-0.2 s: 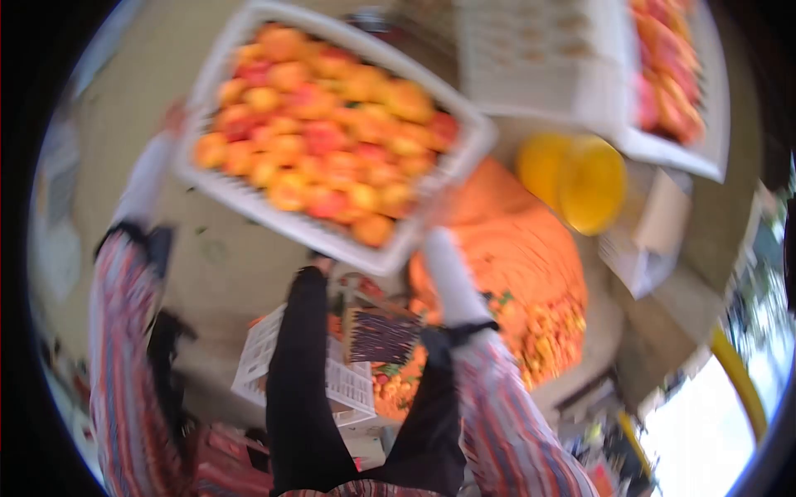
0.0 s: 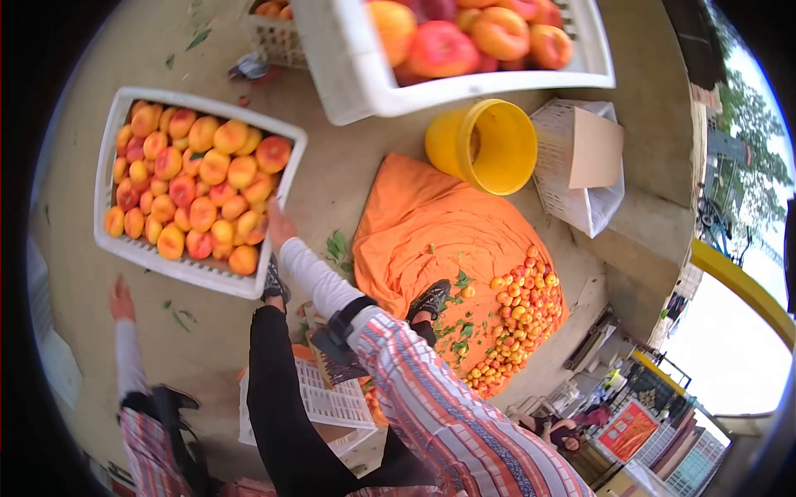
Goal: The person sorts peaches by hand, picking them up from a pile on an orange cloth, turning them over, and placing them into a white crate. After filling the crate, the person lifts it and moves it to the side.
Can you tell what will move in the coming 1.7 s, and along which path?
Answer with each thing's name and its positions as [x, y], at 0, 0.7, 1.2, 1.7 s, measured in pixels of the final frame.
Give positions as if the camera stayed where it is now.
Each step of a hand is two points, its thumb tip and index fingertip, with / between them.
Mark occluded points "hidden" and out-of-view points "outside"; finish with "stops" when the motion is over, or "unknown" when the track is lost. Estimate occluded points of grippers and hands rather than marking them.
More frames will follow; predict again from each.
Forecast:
left hand: [135, 301]/[131, 293] [434, 340]/[422, 330] [536, 320]/[529, 320] [558, 194]/[551, 185]
right hand: [296, 221]/[293, 231] [495, 330]/[489, 329] [545, 332]/[536, 335] [535, 366]/[528, 370]

